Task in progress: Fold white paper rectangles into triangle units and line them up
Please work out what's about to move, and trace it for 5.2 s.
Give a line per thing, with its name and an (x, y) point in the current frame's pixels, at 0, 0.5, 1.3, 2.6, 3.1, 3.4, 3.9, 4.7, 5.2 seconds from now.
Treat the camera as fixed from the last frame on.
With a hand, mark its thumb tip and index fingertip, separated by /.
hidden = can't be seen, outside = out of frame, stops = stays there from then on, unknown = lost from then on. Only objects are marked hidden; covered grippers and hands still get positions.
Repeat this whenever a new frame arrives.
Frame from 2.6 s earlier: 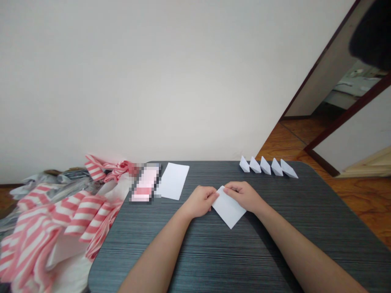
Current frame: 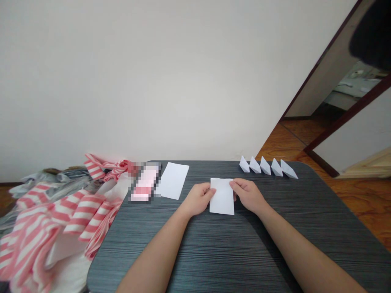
folded white paper sheet: (222, 196) (219, 195) (214, 183) (220, 193) (219, 189) (219, 188) (220, 189) (219, 189) (221, 192)
left hand: (215, 190)/(215, 197) (214, 187)/(217, 193) (208, 182)/(211, 185) (214, 187)/(216, 184) (213, 185)/(213, 180) (215, 187)/(216, 184) (214, 186)/(215, 191) (214, 185)/(215, 191) (216, 188)/(215, 196)
right hand: (231, 183)/(233, 193) (229, 185)/(227, 190) (223, 195)/(223, 199) (230, 190)/(222, 188) (226, 189)/(223, 191) (228, 188)/(226, 191) (228, 187)/(228, 193) (227, 189)/(226, 195) (229, 186)/(228, 194)

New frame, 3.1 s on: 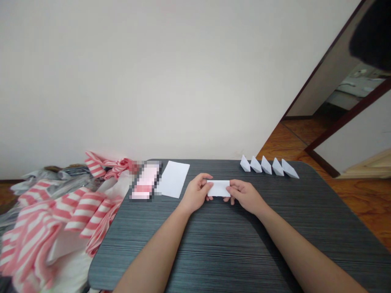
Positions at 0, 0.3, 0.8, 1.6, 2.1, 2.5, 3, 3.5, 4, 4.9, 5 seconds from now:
folded white paper sheet: (219, 188) (219, 187) (220, 188) (219, 187) (220, 191) (222, 192) (223, 195) (222, 199) (220, 199) (219, 193) (219, 194)
left hand: (213, 184)/(213, 179) (215, 185)/(216, 183) (214, 185)/(215, 189) (214, 184)/(215, 190) (216, 187)/(215, 194) (217, 189)/(215, 195) (218, 191)/(216, 197) (220, 192)/(219, 194) (218, 190)/(218, 196) (211, 184)/(211, 192) (212, 184)/(211, 192)
right hand: (227, 188)/(223, 190) (228, 186)/(226, 190) (228, 186)/(228, 192) (227, 187)/(226, 194) (229, 185)/(228, 193) (228, 187)/(227, 192) (227, 189)/(225, 195) (224, 191)/(222, 197) (225, 191)/(224, 198) (228, 187)/(227, 195) (229, 187)/(229, 195)

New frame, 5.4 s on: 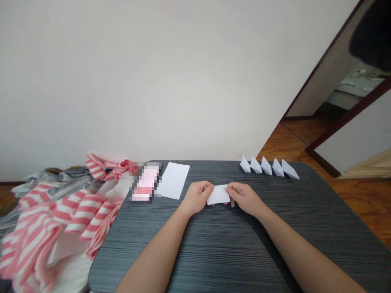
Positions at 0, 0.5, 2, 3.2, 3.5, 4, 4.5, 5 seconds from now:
left hand: (213, 187)/(214, 195) (213, 186)/(215, 194) (214, 186)/(217, 191) (215, 189)/(216, 191) (218, 192)/(219, 196) (222, 196)/(220, 189) (218, 193)/(219, 187) (219, 194)/(220, 188)
right hand: (227, 189)/(227, 197) (226, 190)/(227, 199) (224, 198)/(222, 188) (226, 198)/(222, 194) (226, 195)/(228, 197) (225, 194)/(227, 196) (228, 193)/(225, 193) (227, 192)/(225, 191)

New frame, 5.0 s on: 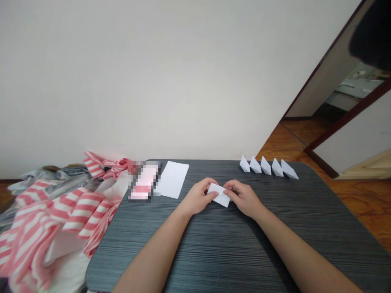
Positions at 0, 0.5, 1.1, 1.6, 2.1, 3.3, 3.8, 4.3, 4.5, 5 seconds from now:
right hand: (226, 192)/(224, 190) (229, 188)/(226, 192) (227, 189)/(228, 197) (225, 192)/(228, 200) (225, 192)/(227, 200) (226, 190)/(227, 197) (224, 194)/(226, 198) (228, 189)/(229, 199) (228, 187)/(230, 198) (230, 185)/(231, 195)

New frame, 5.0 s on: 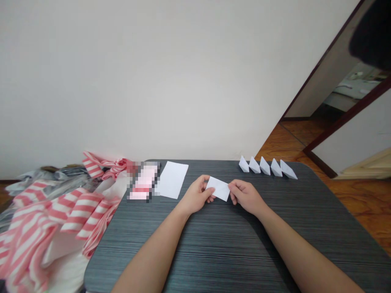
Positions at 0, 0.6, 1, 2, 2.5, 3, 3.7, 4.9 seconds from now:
folded white paper sheet: (218, 189) (222, 181) (219, 188) (215, 190) (214, 189) (214, 190) (215, 191) (215, 196)
left hand: (216, 189)/(215, 182) (214, 186)/(214, 174) (217, 190)/(219, 193) (218, 189)/(218, 192) (217, 189)/(217, 191) (217, 190)/(218, 190) (218, 192)/(219, 193) (216, 189)/(217, 197)
right hand: (230, 185)/(231, 194) (231, 186)/(226, 188) (227, 189)/(228, 198) (224, 196)/(217, 185) (227, 190)/(228, 199) (227, 190)/(227, 198) (226, 192)/(227, 200) (223, 193)/(223, 202)

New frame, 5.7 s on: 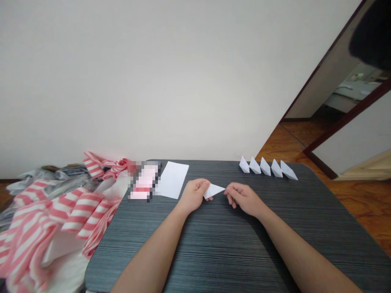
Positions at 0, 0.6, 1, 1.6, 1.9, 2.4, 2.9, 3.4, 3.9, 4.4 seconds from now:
folded white paper sheet: (213, 190) (215, 192) (216, 193) (217, 193) (219, 194) (219, 194) (223, 198) (220, 196) (218, 192) (219, 189)
left hand: (210, 183)/(213, 191) (213, 185)/(216, 195) (214, 187)/(215, 197) (214, 187)/(217, 188) (218, 192)/(220, 191) (219, 193)/(221, 191) (221, 197)/(221, 195) (219, 194)/(219, 194) (217, 190)/(217, 194) (214, 185)/(218, 192)
right hand: (228, 189)/(226, 196) (229, 189)/(230, 196) (229, 189)/(231, 196) (227, 192)/(222, 187) (228, 190)/(223, 187) (228, 189)/(228, 192) (225, 189)/(228, 194) stops

